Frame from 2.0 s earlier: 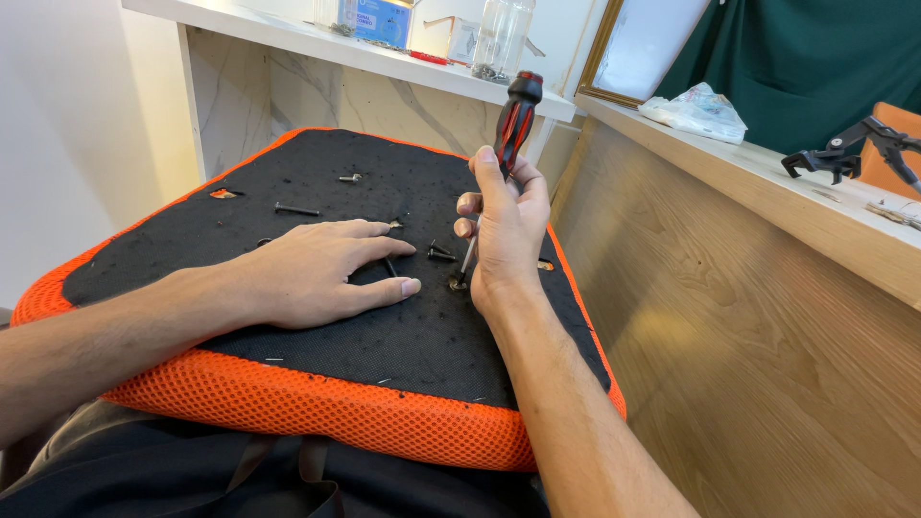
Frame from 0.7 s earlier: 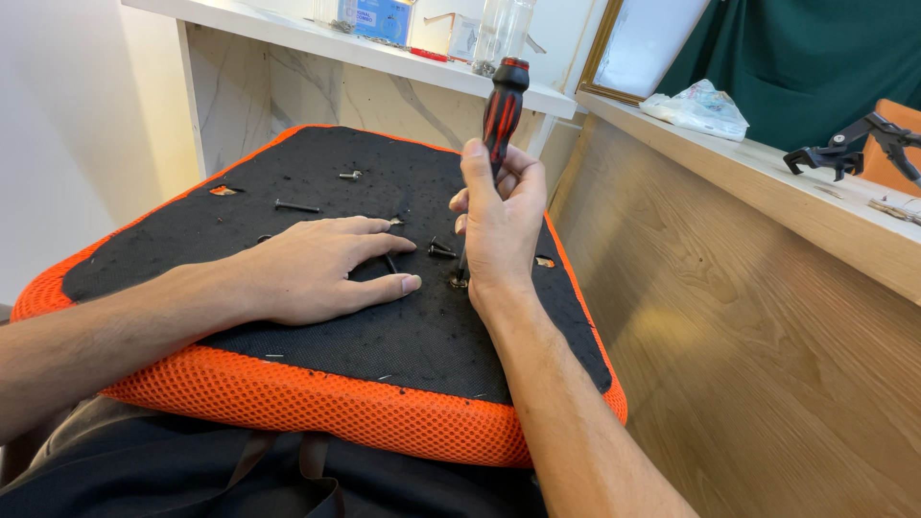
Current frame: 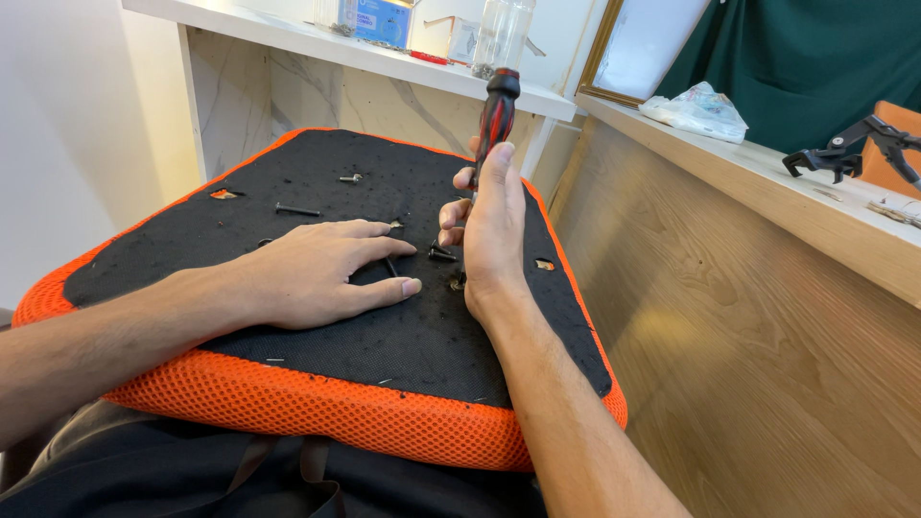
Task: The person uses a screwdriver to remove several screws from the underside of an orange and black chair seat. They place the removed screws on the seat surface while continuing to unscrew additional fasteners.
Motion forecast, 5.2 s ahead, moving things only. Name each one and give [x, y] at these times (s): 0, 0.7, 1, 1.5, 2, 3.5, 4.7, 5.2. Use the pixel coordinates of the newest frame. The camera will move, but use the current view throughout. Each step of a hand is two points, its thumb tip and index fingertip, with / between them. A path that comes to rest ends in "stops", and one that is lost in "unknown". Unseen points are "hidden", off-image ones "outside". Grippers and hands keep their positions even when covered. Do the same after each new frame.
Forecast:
red and black screwdriver: [489, 144] [498, 145] [502, 147] [498, 146] [501, 148] [505, 152] [500, 143] [523, 147]
right hand: [504, 152]/[473, 156] [484, 143]/[481, 151] [520, 141]/[478, 146] [523, 149]/[480, 143] [525, 146]/[484, 161] [524, 149]/[480, 159] [501, 144]/[473, 168] [518, 141]/[492, 154]

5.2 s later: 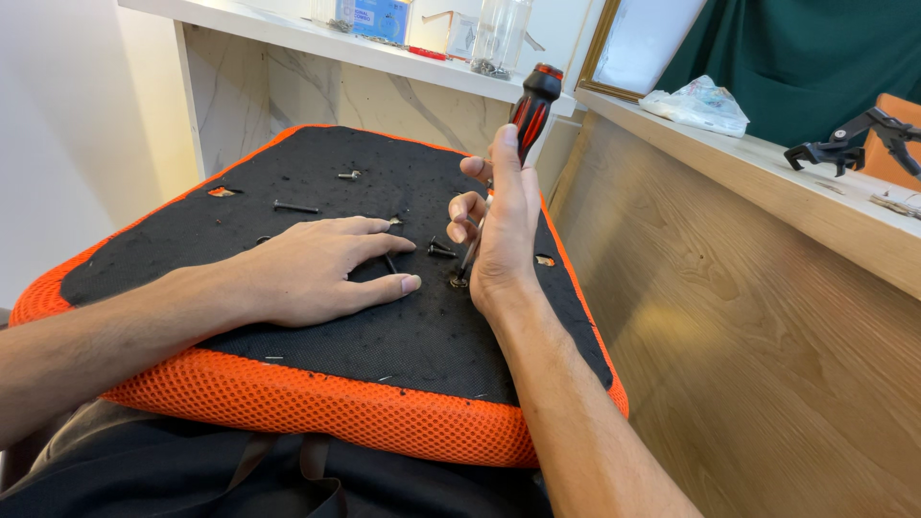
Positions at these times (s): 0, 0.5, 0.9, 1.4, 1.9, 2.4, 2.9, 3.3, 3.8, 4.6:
red and black screwdriver: [521, 142] [502, 142] [497, 137] [497, 138] [497, 146] [492, 145] [507, 147] [512, 152] [497, 146] [499, 146]
right hand: [516, 136]/[490, 150] [489, 140]/[473, 154] [502, 137]/[480, 153] [496, 143]/[475, 150] [520, 141]/[476, 142] [514, 138]/[474, 143] [531, 144]/[484, 142] [538, 152]/[493, 153] [512, 149]/[480, 146] [517, 145]/[485, 151]

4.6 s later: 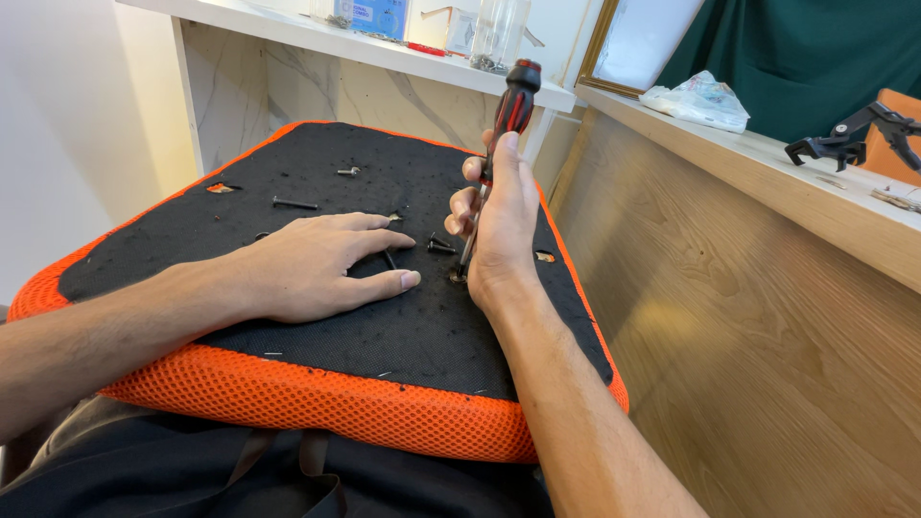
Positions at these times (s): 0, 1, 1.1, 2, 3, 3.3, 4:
right hand: [517, 139]/[485, 145] [525, 135]/[480, 138] [504, 128]/[480, 141] [505, 137]/[477, 137] [481, 126]/[486, 142] [536, 137]/[479, 142] [480, 131]/[480, 147]

